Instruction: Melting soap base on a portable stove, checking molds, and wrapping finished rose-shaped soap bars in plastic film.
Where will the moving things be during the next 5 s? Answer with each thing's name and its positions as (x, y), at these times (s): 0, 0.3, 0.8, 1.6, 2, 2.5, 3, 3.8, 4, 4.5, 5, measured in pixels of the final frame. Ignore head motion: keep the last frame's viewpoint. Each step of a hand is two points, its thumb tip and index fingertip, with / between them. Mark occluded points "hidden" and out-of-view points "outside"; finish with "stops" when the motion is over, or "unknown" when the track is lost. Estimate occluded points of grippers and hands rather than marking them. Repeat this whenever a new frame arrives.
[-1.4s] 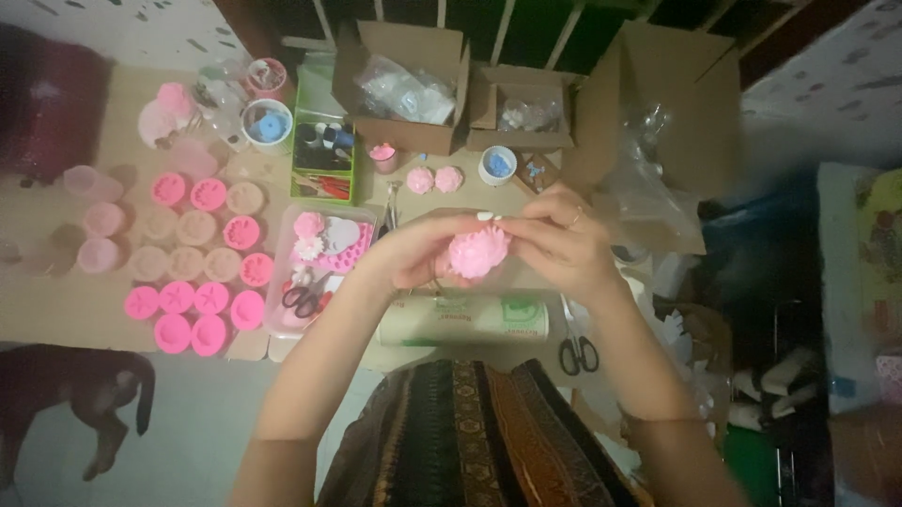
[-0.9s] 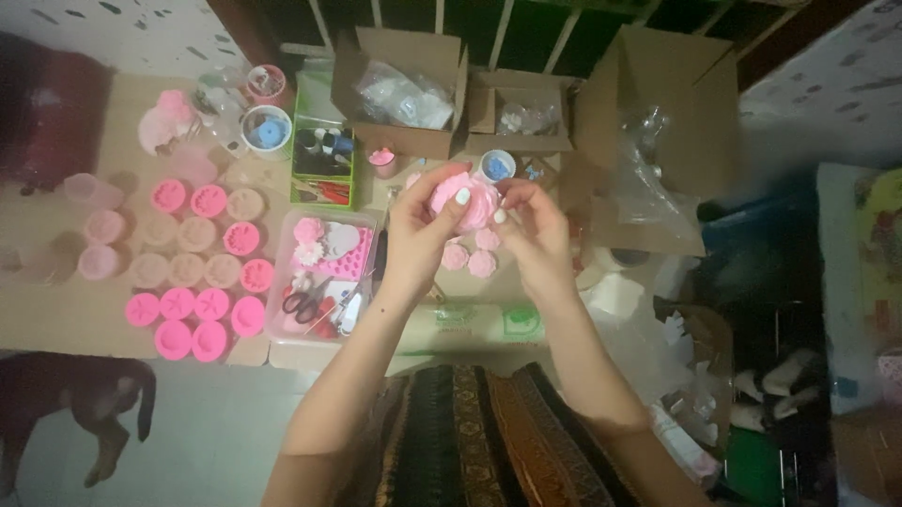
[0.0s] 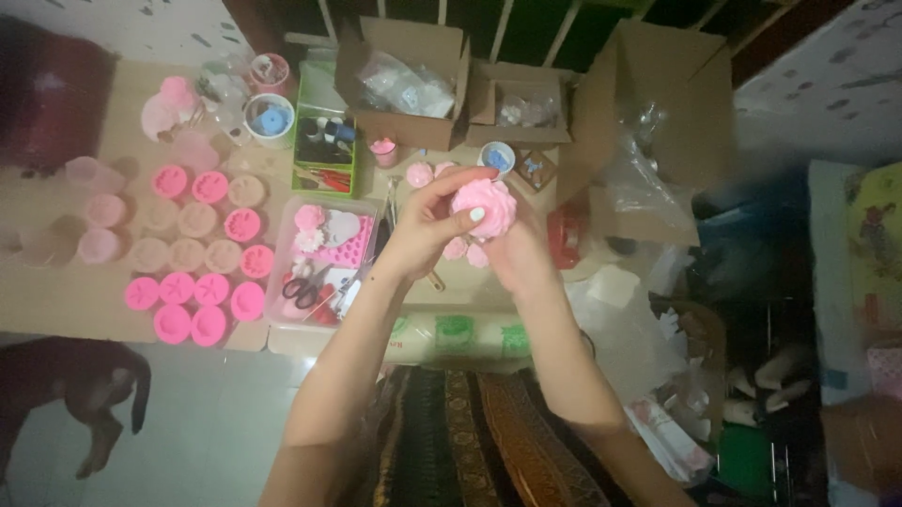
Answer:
pink rose-shaped soap: (483, 208) (489, 221) (481, 204) (475, 208) (464, 207) (464, 210) (447, 216) (462, 234) (463, 229) (490, 237) (486, 231)
left hand: (481, 218)/(490, 175) (483, 232)/(500, 188) (490, 225)/(476, 144) (493, 226)/(452, 142) (435, 178)/(450, 179) (445, 176)/(452, 174) (440, 175)/(440, 202) (477, 190)/(465, 212) (465, 196)/(464, 209) (480, 231)/(487, 231) (436, 272)/(445, 268)
right hand: (495, 195)/(486, 175) (488, 213)/(472, 214) (510, 217)/(505, 208) (496, 199)/(501, 185) (491, 187)/(495, 182) (482, 190)/(476, 183) (489, 219)/(497, 206) (487, 248)/(495, 230) (482, 256)/(486, 235) (507, 256)/(509, 254) (479, 249)/(486, 226)

